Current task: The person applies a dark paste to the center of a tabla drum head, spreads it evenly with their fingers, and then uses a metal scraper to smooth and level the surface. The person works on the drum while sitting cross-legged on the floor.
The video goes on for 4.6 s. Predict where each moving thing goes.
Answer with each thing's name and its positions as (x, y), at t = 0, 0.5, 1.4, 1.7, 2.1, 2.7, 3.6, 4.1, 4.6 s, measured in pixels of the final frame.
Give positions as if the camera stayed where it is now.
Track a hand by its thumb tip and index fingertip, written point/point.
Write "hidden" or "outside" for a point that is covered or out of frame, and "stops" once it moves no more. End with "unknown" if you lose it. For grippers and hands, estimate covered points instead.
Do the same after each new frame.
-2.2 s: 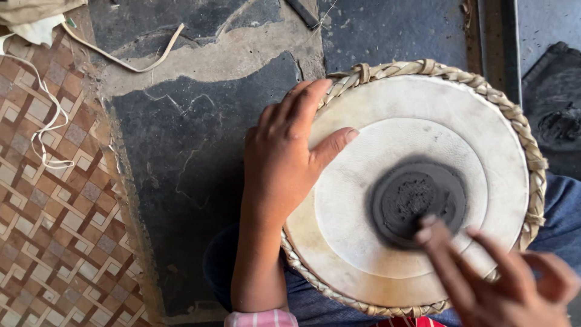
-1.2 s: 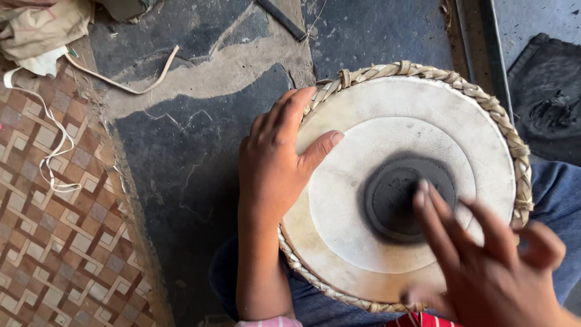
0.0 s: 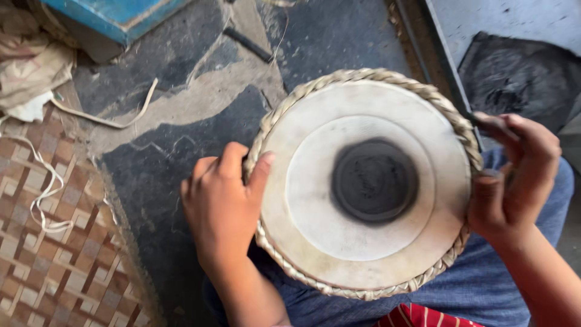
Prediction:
tabla drum with braided rim: (361, 183) (363, 182) (360, 180) (364, 181) (361, 178) (356, 175) (359, 174) (359, 174) (363, 170)
left hand: (275, 158)/(247, 156) (297, 145)/(271, 99) (295, 144)/(260, 103) (299, 145)/(265, 107) (303, 145)/(269, 100) (307, 141)/(277, 90) stops
right hand: (489, 189)/(520, 145) (517, 115)/(548, 80) (504, 126)/(494, 100) (512, 128)/(526, 106) (384, 259)/(374, 188) (362, 264)/(364, 185) (387, 223)/(371, 186) (390, 239)/(390, 176) (388, 221)/(380, 187)

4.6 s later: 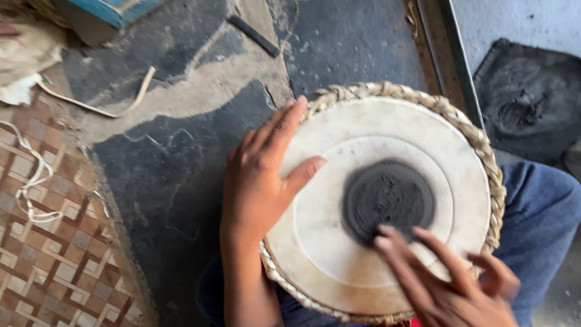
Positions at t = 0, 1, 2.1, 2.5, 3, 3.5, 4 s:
tabla drum with braided rim: (379, 203) (379, 199) (382, 200) (380, 202) (384, 213) stops
left hand: (320, 160)/(298, 102) (319, 158)/(289, 99) (317, 165)/(291, 111) (314, 166)/(290, 113) (342, 162)/(303, 88) (323, 164)/(305, 116) (315, 172)/(293, 123)
right hand: (396, 254)/(391, 217) (408, 245)/(383, 210) (392, 258)/(371, 216) (409, 314)/(437, 249) (440, 285)/(419, 207) (389, 291)/(379, 214) (467, 322)/(523, 263)

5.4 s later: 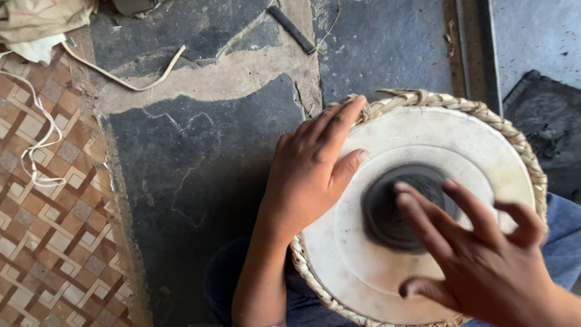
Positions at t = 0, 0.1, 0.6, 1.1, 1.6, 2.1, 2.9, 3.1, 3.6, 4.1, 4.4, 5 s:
tabla drum with braided rim: (418, 211) (418, 214) (418, 214) (415, 214) (414, 214) (412, 212) (430, 215) (435, 203) (426, 208) (425, 210) stops
left hand: (366, 155)/(358, 99) (366, 155)/(358, 99) (364, 156)/(358, 99) (363, 157)/(358, 100) (362, 155)/(356, 99) (361, 158)/(356, 102) (360, 161)/(356, 102) (335, 174)/(308, 116) (365, 156)/(344, 105) stops
right hand: (412, 282)/(423, 207) (412, 311)/(429, 220) (431, 264)/(419, 219) (389, 305)/(395, 222) (404, 267)/(423, 196) (420, 254)/(413, 218) (487, 297)/(509, 277) (494, 222)/(527, 177) (410, 325)/(404, 253) (401, 300)/(414, 229) (393, 285)/(410, 214) (439, 282)/(438, 251)

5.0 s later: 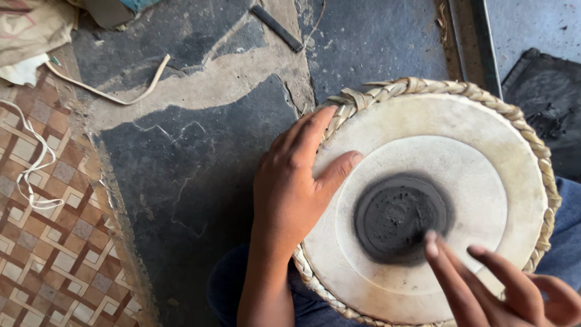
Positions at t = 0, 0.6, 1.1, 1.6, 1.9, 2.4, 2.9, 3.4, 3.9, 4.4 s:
tabla drum with braided rim: (425, 205) (414, 199) (411, 193) (416, 195) (417, 191) (412, 190) (413, 187) (410, 181) (411, 185) (421, 190)
left hand: (357, 155)/(326, 107) (324, 146)/(278, 86) (341, 147)/(323, 95) (340, 148)/(325, 97) (340, 149)/(325, 100) (346, 130)/(313, 91) (356, 140)/(334, 80) (354, 139)/(328, 82) (352, 147)/(327, 86) (366, 147)/(337, 81)
right hand: (443, 272)/(439, 242) (449, 289)/(450, 220) (379, 288)/(384, 208) (386, 310)/(387, 231) (403, 301)/(425, 235) (471, 266)/(512, 198) (416, 321)/(394, 242) (419, 282)/(410, 239) (392, 285)/(400, 207) (461, 297)/(490, 248)

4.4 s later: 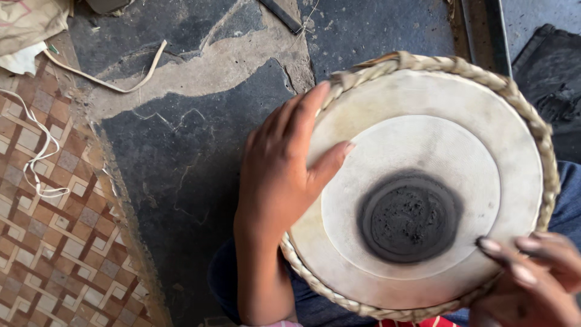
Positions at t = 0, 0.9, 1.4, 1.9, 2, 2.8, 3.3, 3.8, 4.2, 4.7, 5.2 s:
tabla drum with braided rim: (418, 186) (412, 183) (417, 183) (423, 194) (422, 194) (417, 192) (418, 190) (420, 199) (427, 200) (422, 205) (419, 205)
left hand: (360, 144)/(326, 77) (348, 138)/(317, 71) (347, 133)/(314, 74) (337, 157)/(301, 84) (343, 156)/(318, 84) (336, 140)/(311, 81) (270, 134)/(260, 148) (343, 140)/(328, 85) (348, 140)/(333, 86) (344, 140)/(326, 89) (332, 141)/(301, 94)
right hand: (461, 292)/(491, 242) (393, 297)/(395, 218) (450, 316)/(476, 257) (484, 193)/(532, 156) (462, 242)/(463, 199) (393, 250)/(439, 188) (548, 212)/outside (412, 272)/(412, 203) (386, 254)/(400, 173) (395, 284)/(454, 213) (449, 271)/(441, 202)

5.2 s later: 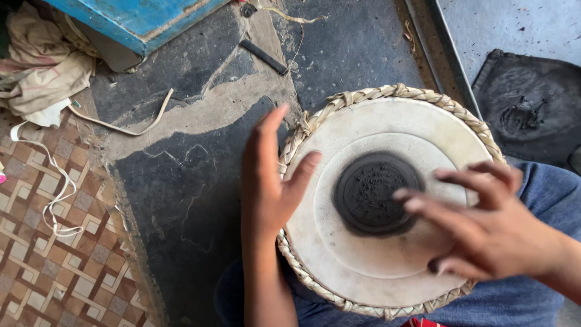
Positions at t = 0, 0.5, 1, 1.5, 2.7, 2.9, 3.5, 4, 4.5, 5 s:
tabla drum with braided rim: (392, 202) (397, 193) (393, 191) (393, 195) (395, 194) (407, 192) (382, 184) (381, 186) stops
left hand: (311, 154)/(282, 118) (310, 144)/(306, 107) (304, 142)/(306, 109) (254, 153)/(257, 146) (311, 139)/(315, 105) (308, 148)/(302, 119) (325, 158)/(306, 105) (327, 160)/(307, 108) (331, 160)/(309, 109) (332, 159)/(307, 109)
right hand: (433, 265)/(415, 200) (406, 273)/(371, 216) (390, 249)/(392, 168) (460, 227)/(477, 158) (384, 297)/(409, 206) (446, 306)/(456, 213) (398, 304)/(379, 229) (367, 275)/(369, 199) (377, 303)/(377, 232) (373, 285)/(362, 217)

